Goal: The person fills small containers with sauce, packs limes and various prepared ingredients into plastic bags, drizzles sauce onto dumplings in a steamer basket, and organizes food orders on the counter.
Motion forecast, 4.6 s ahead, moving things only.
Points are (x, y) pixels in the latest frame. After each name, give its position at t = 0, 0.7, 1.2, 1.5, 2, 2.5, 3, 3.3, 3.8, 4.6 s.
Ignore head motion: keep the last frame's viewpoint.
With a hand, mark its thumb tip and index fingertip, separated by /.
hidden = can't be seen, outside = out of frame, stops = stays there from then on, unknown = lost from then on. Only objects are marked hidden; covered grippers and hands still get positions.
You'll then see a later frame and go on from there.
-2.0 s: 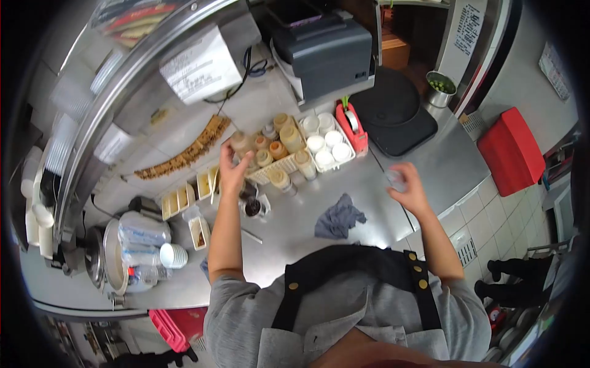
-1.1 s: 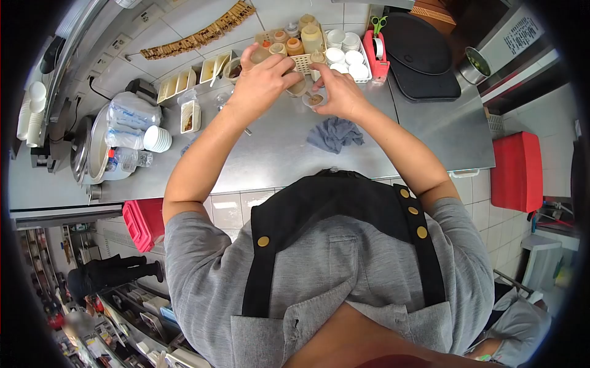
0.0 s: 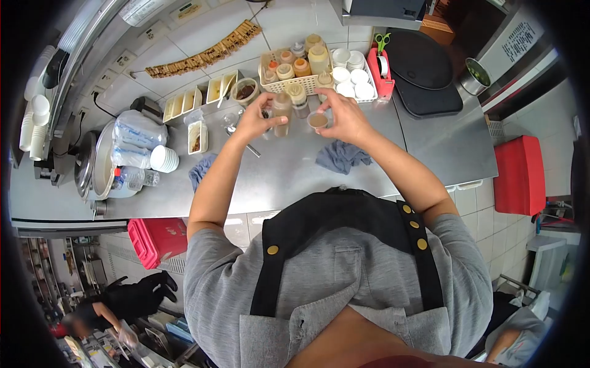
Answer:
squeeze bottle of brown sauce: (281, 114) (266, 53) (269, 59) stops
small clear lidded sauce cup: (318, 121) (314, 137) (310, 133) (313, 138) (313, 139) hidden hidden hidden hidden (342, 136)
clear plastic bag with blue print: hidden hidden hidden hidden hidden hidden hidden (105, 146) (173, 108) (375, 141)
blue-gray cloth: (343, 156) (343, 156) (337, 156) (361, 151) stops
left hand: (287, 120)/(281, 98) (270, 56)/(260, 47) (313, 139)/(312, 119) (320, 146)/(312, 126) (321, 146)/(313, 131) (317, 156)/(311, 146) (108, 151)/(100, 155) (87, 143)/(90, 143) (127, 101)/(137, 93) (396, 150)/(390, 138)
right hand: (322, 131)/(318, 91) (319, 146)/(309, 121) (342, 154)/(340, 138) (335, 141)/(337, 136) (329, 153)/(313, 133) (294, 141)/(290, 125) (293, 137)/(290, 128) (277, 129)/(278, 121) (207, 135)/(193, 125) (386, 124)/(387, 116)

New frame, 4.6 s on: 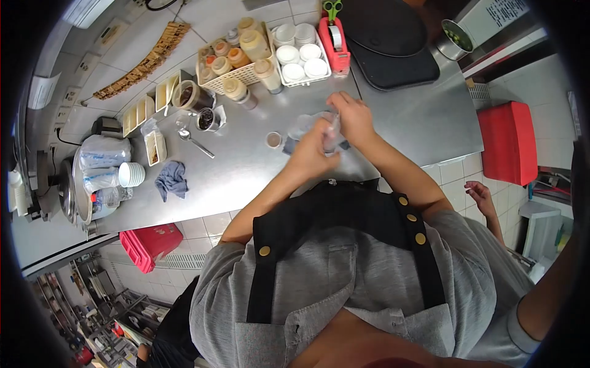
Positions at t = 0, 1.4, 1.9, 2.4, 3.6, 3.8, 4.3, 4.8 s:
small clear lidded sauce cup: (274, 140) (272, 137) (298, 110) stops
clear plastic bag with blue print: (323, 132) (298, 112) (305, 111) (298, 110) (297, 115) stops
left hand: (342, 148)/(334, 134) (278, 153)/(277, 134) (298, 122)/(297, 111) (305, 116)/(298, 104) (282, 137)/(279, 128) (280, 132)/(278, 123) (288, 138)/(286, 128) (276, 145)/(274, 134)
right hand: (333, 112)/(331, 103) (308, 109)/(303, 100) (303, 121)/(299, 106) (355, 73)/(354, 67) (456, 58)/(454, 54) (450, 63)/(445, 56) (452, 58)/(454, 62) (452, 64)/(450, 63)

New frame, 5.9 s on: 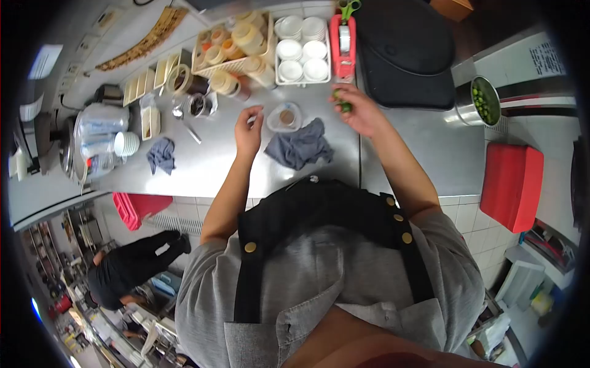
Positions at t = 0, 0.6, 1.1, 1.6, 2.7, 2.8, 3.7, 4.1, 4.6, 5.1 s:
clear plastic bag with blue print: (285, 118) (278, 120) (286, 118) (289, 116) (283, 114) (282, 113) (274, 104) (286, 106) (303, 110) (336, 142)
handful of small green limes: (343, 103) (282, 121) (285, 117) (289, 117) hidden hidden hidden hidden hidden hidden
left hand: (262, 114)/(261, 109) (272, 118)/(268, 111) (280, 120)/(279, 105) (286, 121)/(287, 116) (278, 130)/(276, 115) (264, 124)/(257, 98) (258, 88)/(255, 84) (289, 133)/(315, 108) (312, 141)/(312, 118) (316, 150)/(324, 145)
right hand: (343, 89)/(335, 89) (284, 127)/(273, 113) (289, 128)/(289, 104) (300, 114)/(304, 109) (283, 125)/(280, 95) (287, 129)/(282, 96) (278, 126)/(274, 116) (284, 130)/(279, 121) (308, 134)/(311, 124) (352, 157)/(352, 147)

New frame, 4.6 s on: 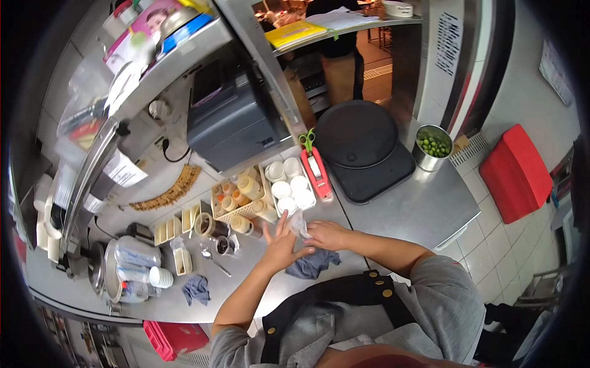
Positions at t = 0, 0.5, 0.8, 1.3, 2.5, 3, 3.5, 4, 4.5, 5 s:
clear plastic bag with blue print: (298, 226) (316, 233) (322, 252) (315, 210) (332, 220) (336, 235) (362, 225) (431, 194) (443, 189) (443, 189)
handful of small green limes: hidden hidden (331, 265) hidden (355, 218) (362, 235) (383, 243) (429, 201) hidden hidden
steel pot of limes: (431, 147) (431, 147) (431, 147) (431, 147) (431, 147) (431, 147) (431, 147) (431, 147) (431, 145) (424, 126)
left hand: (309, 244)/(305, 229) (308, 243)/(311, 238) (294, 229)/(296, 229) (327, 228)/(328, 225) (337, 227)/(334, 221) (336, 226)/(337, 222) (349, 221)/(347, 211) (310, 248)/(308, 243) (301, 245)/(302, 241) (314, 266)/(312, 244)
right hand: (308, 242)/(308, 235) (335, 241)/(332, 234) (334, 265)/(333, 258) (326, 207)/(331, 206) (343, 226)/(345, 217) (356, 234)/(350, 228) (380, 236)/(378, 223) (430, 194)/(432, 189) (427, 150)/(429, 150) (403, 144)/(411, 138)

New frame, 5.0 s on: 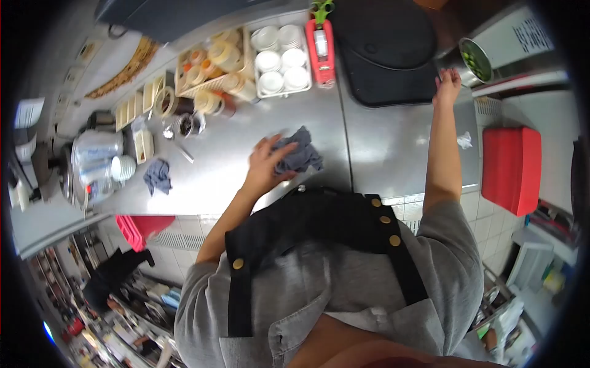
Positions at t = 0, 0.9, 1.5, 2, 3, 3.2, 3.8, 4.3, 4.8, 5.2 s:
blue-gray cloth: (298, 154) (246, 151) stops
white rectangular tub with brown food: (143, 145) (143, 145) (141, 149) (132, 166) (141, 190) (143, 187) (123, 197) (111, 212) (114, 211) (125, 204)
clear plastic bag: hidden (128, 137) (121, 136) (114, 150) (123, 204) (127, 217) (115, 236) (104, 251) (112, 245) (127, 233)
left hand: (291, 173)/(294, 146) (175, 173)/(157, 172) (145, 160)/(132, 152) (135, 181)/(125, 164) (152, 198)/(129, 167) (152, 201)/(134, 168) (127, 203)/(122, 179) (117, 216)/(111, 196) (119, 216)/(114, 194) (133, 210)/(130, 187)
right hand: (443, 70)/(453, 68) (340, 104)/(339, 93) (167, 173)/(165, 167) (146, 151)/(147, 147) (152, 190)/(148, 194) (147, 196)/(144, 197) (132, 203)/(128, 203) (123, 217)/(120, 218) (129, 210)/(125, 212) (146, 201)/(143, 203)

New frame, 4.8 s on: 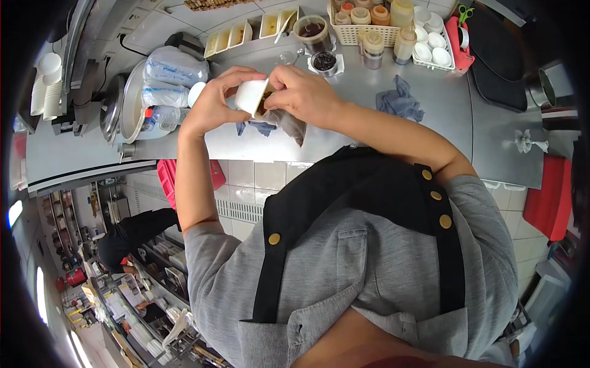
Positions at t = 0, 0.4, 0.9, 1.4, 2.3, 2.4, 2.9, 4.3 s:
white rectangular tub with brown food: (254, 98) (272, 98) (276, 99) (219, 108) (204, 132) (204, 130) stops
clear plastic bag: (288, 124) (305, 123) (309, 117) (301, 97) (425, 84) (441, 88) (449, 70) (425, 59)
left hand: (246, 115)/(260, 77) (268, 117)/(285, 81) (265, 116)/(270, 81) (219, 120)/(203, 117) (207, 140)/(198, 148) (211, 134)/(202, 139) (220, 110)/(208, 106) (105, 82)/(111, 80)
right hand: (278, 108)/(270, 108) (295, 110)/(291, 110) (299, 101)/(296, 99) (316, 94)/(317, 89) (442, 71)/(444, 60) (455, 72)/(457, 66) (450, 64)/(475, 47) (181, 85)/(172, 78)

